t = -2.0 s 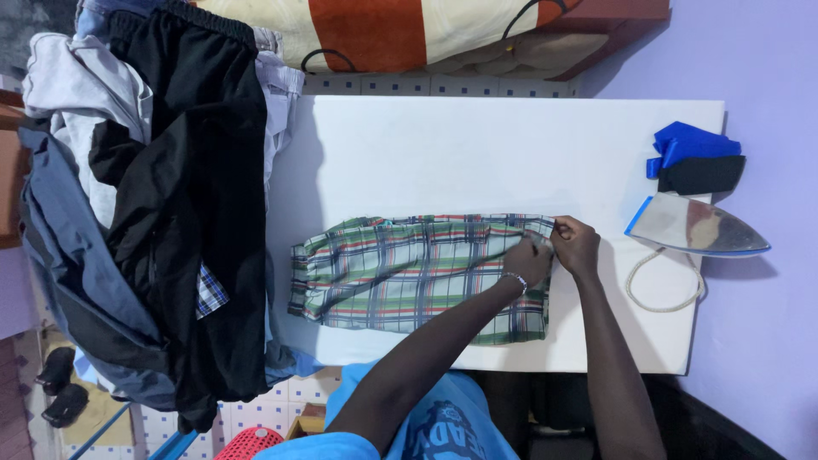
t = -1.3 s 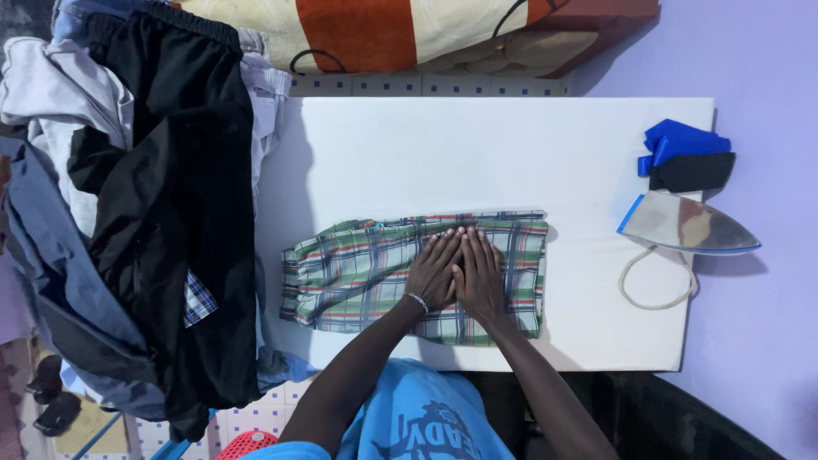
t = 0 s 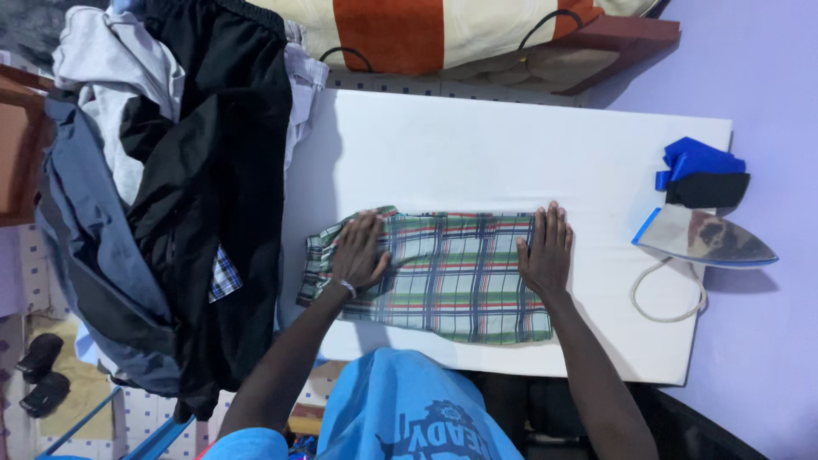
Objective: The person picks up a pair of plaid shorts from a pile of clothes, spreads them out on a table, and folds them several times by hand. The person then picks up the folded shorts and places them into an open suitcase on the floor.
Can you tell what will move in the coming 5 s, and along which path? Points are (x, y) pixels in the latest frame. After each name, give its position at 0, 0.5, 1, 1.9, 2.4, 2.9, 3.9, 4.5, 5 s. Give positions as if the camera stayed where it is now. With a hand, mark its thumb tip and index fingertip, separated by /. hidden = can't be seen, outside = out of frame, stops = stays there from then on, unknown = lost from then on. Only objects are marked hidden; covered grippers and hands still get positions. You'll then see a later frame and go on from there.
green plaid shorts: (435, 273) (435, 273) (435, 273) (435, 273) (447, 260) (439, 271) (433, 277) (442, 274) (483, 227)
left hand: (387, 254)/(374, 216) (388, 239)/(395, 223) (407, 349)/(417, 314) (357, 363)/(360, 333) (325, 251)/(316, 251) (313, 273)/(298, 258) (335, 278)/(338, 256) (312, 296)/(320, 275) (333, 307)/(336, 299)
right hand: (521, 239)/(542, 211) (520, 250)/(543, 219) (407, 362)/(415, 321) (497, 395)/(526, 363) (464, 389)/(462, 362) (472, 381)/(476, 361) (524, 262)/(512, 237) (581, 288)/(573, 279) (633, 347)/(618, 341)

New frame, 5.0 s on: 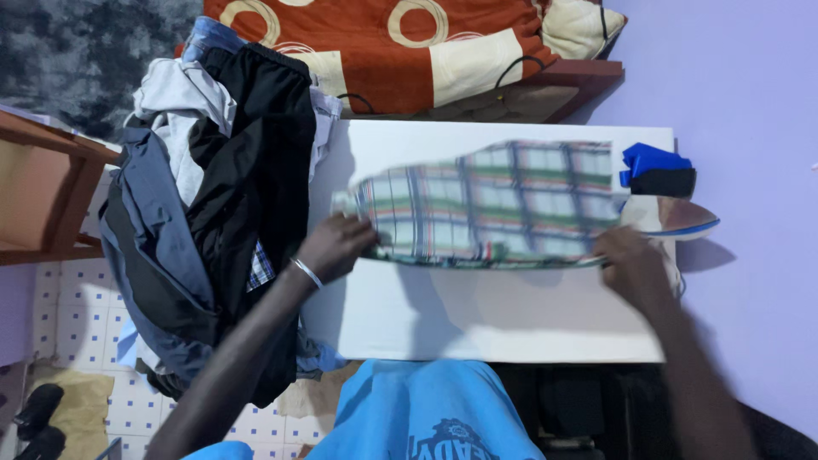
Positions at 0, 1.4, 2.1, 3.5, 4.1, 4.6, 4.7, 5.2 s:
green plaid shorts: (479, 208) (466, 272) (464, 276) stops
left hand: (369, 245)/(371, 238) (423, 238)/(421, 219) (413, 242)/(420, 235) (362, 248)/(364, 241) (403, 267)/(408, 239) (454, 267)/(468, 247) (454, 270)/(467, 250) (467, 275)/(483, 247)
right hand: (613, 258)/(600, 254) (481, 234)/(483, 205) (499, 226)/(489, 227) (558, 252)/(547, 243) (509, 268)/(498, 251) (488, 278)/(474, 255) (498, 277)/(485, 255) (565, 262)/(551, 241)

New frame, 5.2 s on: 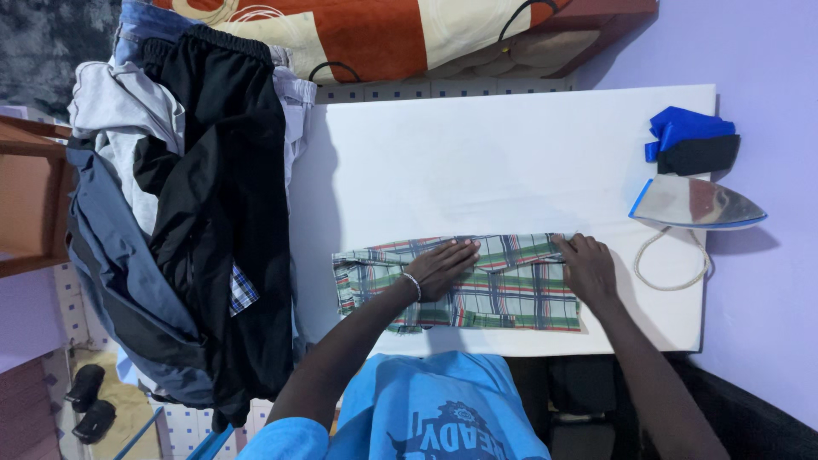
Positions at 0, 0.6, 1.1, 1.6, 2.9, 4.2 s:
left hand: (460, 281)/(477, 252) (454, 289)/(469, 255) (399, 283)/(382, 246) (380, 272)/(355, 244) (384, 284)/(381, 252) (381, 319)/(388, 308)
right hand: (572, 263)/(557, 240) (455, 273)/(460, 238) (472, 270)/(478, 235) (522, 264)/(543, 232) (534, 265)/(551, 234) (467, 336)/(461, 309)

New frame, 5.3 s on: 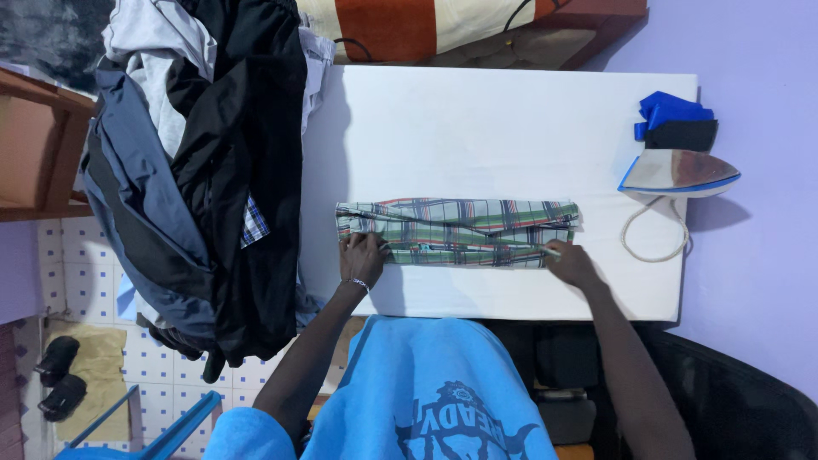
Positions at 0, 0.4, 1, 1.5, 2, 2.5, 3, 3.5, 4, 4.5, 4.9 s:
left hand: (387, 250)/(378, 243) (386, 249)/(377, 245) (390, 251)/(383, 217) (388, 244)/(378, 212) (385, 242)/(373, 209) (382, 244)/(373, 212) (387, 250)/(376, 218) (382, 247)/(374, 221) (378, 249)/(370, 223) (347, 242)/(333, 225) (343, 224)/(349, 242)
right hand: (546, 261)/(544, 249) (560, 258)/(570, 250) (455, 233)/(466, 204) (480, 227)/(494, 198) (531, 220)/(550, 195) (531, 214)/(552, 188) (528, 218)/(550, 193) (487, 243)/(496, 214) (387, 241)/(391, 225) (384, 242)/(387, 230) (387, 240)/(386, 231)

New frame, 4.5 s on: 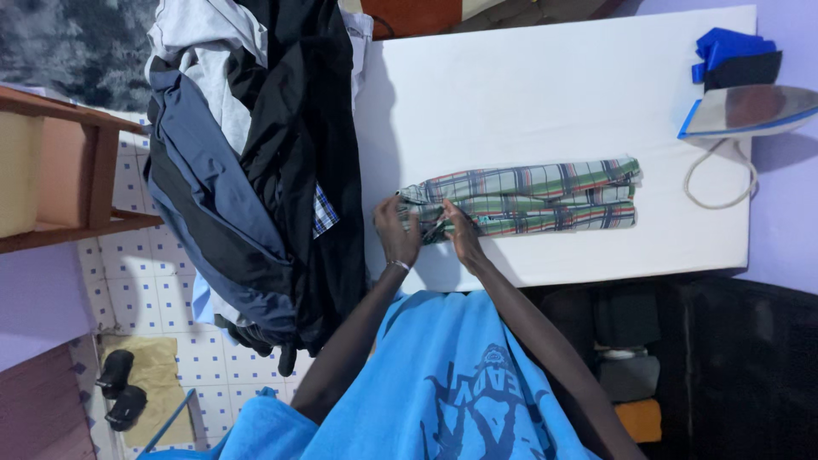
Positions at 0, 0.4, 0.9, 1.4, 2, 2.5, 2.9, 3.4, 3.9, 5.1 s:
green plaid shorts: (516, 199) (512, 204) (513, 202) (522, 198) (535, 197) (535, 196) (537, 194) (534, 194) (537, 195) (512, 206)
left hand: (414, 214)/(398, 199) (405, 197)/(408, 216) (403, 199)/(405, 208) (415, 209)/(409, 200) (460, 202)/(449, 182) (460, 205)/(453, 181) (467, 202)/(468, 173) (474, 190)/(472, 180) (478, 187)/(457, 165) (452, 215)/(432, 208)
right hand: (453, 210)/(448, 199) (455, 208)/(447, 201) (461, 201)/(447, 196) (463, 190)/(444, 191) (473, 181)/(445, 199) (483, 215)/(497, 193) (477, 231)/(484, 228) (476, 229)/(481, 225) (480, 232)/(493, 227) (448, 260)/(454, 217)

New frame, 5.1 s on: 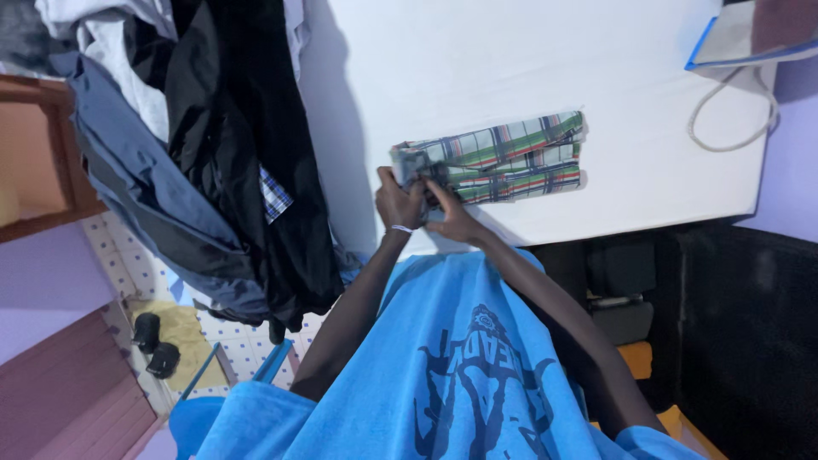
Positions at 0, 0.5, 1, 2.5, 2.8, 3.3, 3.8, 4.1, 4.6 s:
left hand: (419, 179)/(396, 174) (452, 182)/(442, 163) (472, 186)/(463, 143) (480, 180)/(482, 136) (478, 177)/(483, 138) (485, 202)/(486, 167) (459, 253)/(463, 244) (430, 207)/(438, 202) (431, 177)/(453, 181)
right hand: (424, 227)/(428, 178) (480, 193)/(473, 179) (490, 192)/(492, 175) (529, 135)/(552, 107) (441, 184)/(450, 157) (425, 183)/(453, 146) (426, 190)/(457, 147) (443, 184)/(465, 140) (478, 198)/(472, 156)

